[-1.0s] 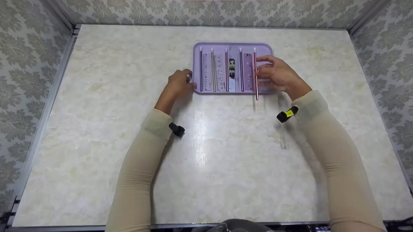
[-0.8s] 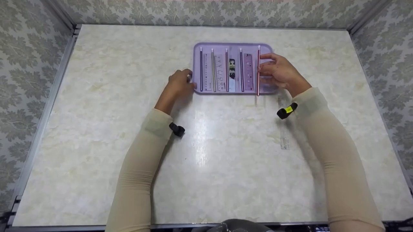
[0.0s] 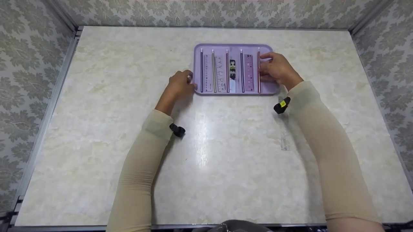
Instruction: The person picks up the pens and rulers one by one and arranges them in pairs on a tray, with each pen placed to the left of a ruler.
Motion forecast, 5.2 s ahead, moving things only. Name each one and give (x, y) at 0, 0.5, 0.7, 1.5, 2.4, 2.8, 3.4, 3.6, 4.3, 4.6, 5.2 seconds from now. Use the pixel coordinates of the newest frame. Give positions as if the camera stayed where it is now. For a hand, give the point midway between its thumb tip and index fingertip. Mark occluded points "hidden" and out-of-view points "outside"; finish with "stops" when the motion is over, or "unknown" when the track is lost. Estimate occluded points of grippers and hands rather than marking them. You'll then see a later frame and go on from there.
right hand: (255, 62) (254, 65) (253, 65) (253, 66) (264, 72) (270, 83) (277, 102) (276, 105) (278, 109) (280, 108) (281, 101)

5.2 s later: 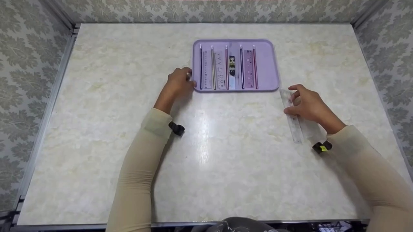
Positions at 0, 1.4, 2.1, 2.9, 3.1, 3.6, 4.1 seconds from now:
clear plastic ruler: (292, 116) (284, 85) (272, 63) (266, 65) stops
right hand: (282, 97) (278, 66) (268, 46) (262, 49) (262, 50) (261, 54) (267, 51)

